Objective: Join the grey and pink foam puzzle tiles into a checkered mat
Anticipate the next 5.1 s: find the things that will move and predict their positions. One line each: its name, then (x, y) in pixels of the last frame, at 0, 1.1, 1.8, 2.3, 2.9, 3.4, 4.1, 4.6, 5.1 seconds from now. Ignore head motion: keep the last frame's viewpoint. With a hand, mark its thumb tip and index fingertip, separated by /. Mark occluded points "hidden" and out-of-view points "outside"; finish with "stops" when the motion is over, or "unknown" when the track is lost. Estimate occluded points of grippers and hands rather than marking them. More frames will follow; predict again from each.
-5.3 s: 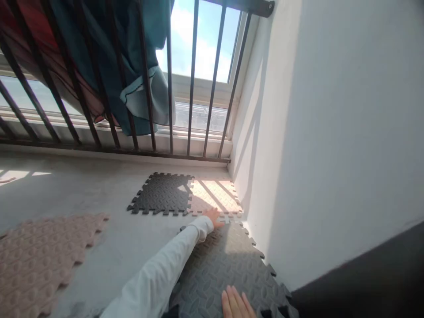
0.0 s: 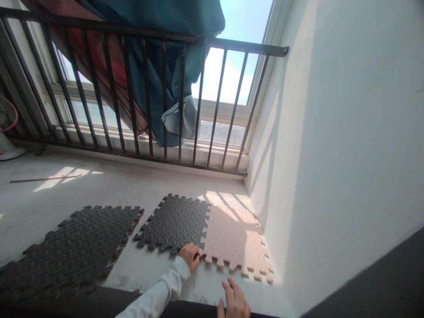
pink foam puzzle tile: (234, 238) (241, 270) (241, 270) (240, 271) (242, 271) (242, 271) (242, 271) (242, 271) (238, 269)
dark grey foam puzzle tile: (175, 223) (139, 287) (130, 303) outside (49, 219) (10, 278) (29, 271) (36, 268) outside
left hand: (196, 257)/(198, 256) (189, 291)/(192, 278) (190, 278)/(193, 270) (184, 247)/(188, 236) (34, 231)/(21, 216) (77, 279)/(100, 263) (85, 281)/(109, 265) (78, 289)/(105, 267) (178, 310)/(191, 285)

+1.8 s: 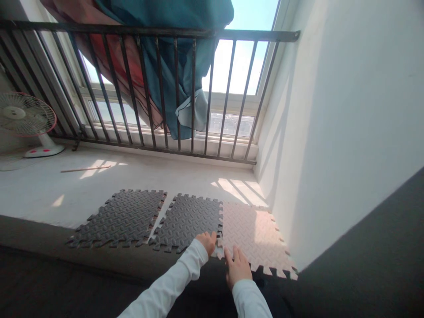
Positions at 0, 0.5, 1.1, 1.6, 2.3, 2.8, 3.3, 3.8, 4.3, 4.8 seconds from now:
pink foam puzzle tile: (252, 237) (252, 237) (253, 237) (253, 237) (253, 237) (253, 237) (250, 236) (246, 230) (147, 193) (128, 212)
dark grey foam puzzle tile: (189, 224) (187, 216) (127, 183) (108, 219) (115, 217) (118, 216) (111, 224) (111, 224) (111, 224) hidden
left hand: (211, 241)/(213, 237) (205, 217)/(208, 210) (109, 196)/(100, 186) (129, 237)/(142, 229) (134, 239)/(147, 231) (130, 244)/(145, 232) (204, 261)/(212, 246) (219, 232)/(222, 227) (104, 218)/(119, 206) (75, 234)/(93, 221)
right hand: (228, 271)/(225, 249) (228, 271)/(225, 248) (233, 269)/(225, 248) (235, 270)/(225, 248) (236, 268)/(225, 249) (236, 269)/(226, 248) (235, 261)/(229, 248) (236, 262)/(233, 247) (240, 257)/(238, 245) (240, 256)/(237, 244)

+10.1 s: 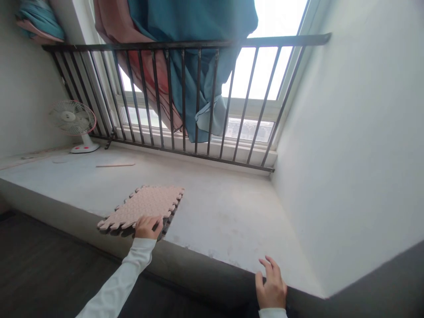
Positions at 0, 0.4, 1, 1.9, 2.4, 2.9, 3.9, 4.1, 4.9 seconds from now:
pink foam puzzle tile: (146, 207) (199, 218) (223, 241) (260, 237) (265, 239) (269, 241) stops
dark grey foam puzzle tile: (158, 231) (158, 231) (158, 231) (158, 231) (158, 231) (158, 231) (158, 231) (158, 231) (145, 211)
left hand: (161, 219)/(162, 216) (224, 232)/(226, 229) (206, 282)/(217, 265) (233, 264)/(242, 257) (239, 265)/(248, 259) (242, 269)/(250, 263) (242, 270)/(250, 264) (229, 261)/(238, 252) (152, 240)/(160, 231)
right hand: (261, 271)/(259, 260) (262, 266)/(262, 260) (263, 273)/(262, 262) (275, 274)/(279, 267) (272, 275)/(275, 266) (271, 275)/(273, 265) (263, 275)/(262, 266) (264, 282)/(261, 269) (261, 275)/(262, 268)

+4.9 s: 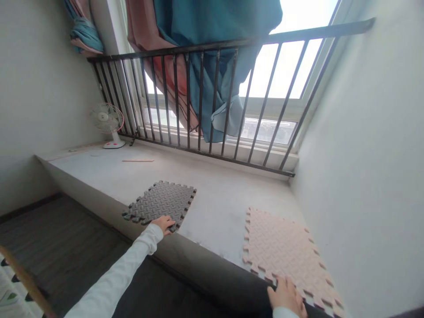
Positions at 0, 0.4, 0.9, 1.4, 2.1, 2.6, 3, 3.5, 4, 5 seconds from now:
dark grey foam puzzle tile: (162, 204) (162, 200) (223, 223) (223, 223) (216, 220) stops
left hand: (167, 232)/(174, 224) (174, 208)/(177, 204) (235, 261)/(240, 257) (248, 272)/(251, 256) (247, 257)/(248, 248) (243, 257)/(246, 252) (243, 255)/(246, 251) (243, 242)/(249, 242) (246, 253)/(250, 244) (248, 237)/(245, 220)

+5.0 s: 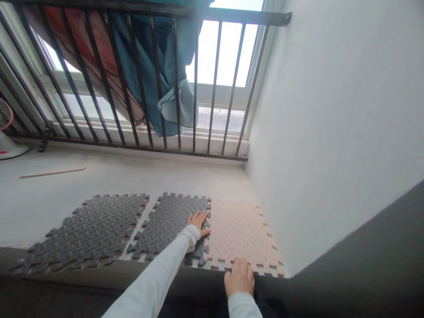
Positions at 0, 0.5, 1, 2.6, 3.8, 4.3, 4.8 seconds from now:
grey foam puzzle tile: (88, 231) (88, 231) (88, 231) (92, 230) (203, 212) (221, 193) (231, 187)
left hand: (209, 231)/(207, 214) (210, 230)/(211, 217) (214, 221)/(213, 209) (119, 255)/(128, 243) (183, 239)/(186, 220) (209, 211)/(210, 205) (223, 203)/(223, 198)

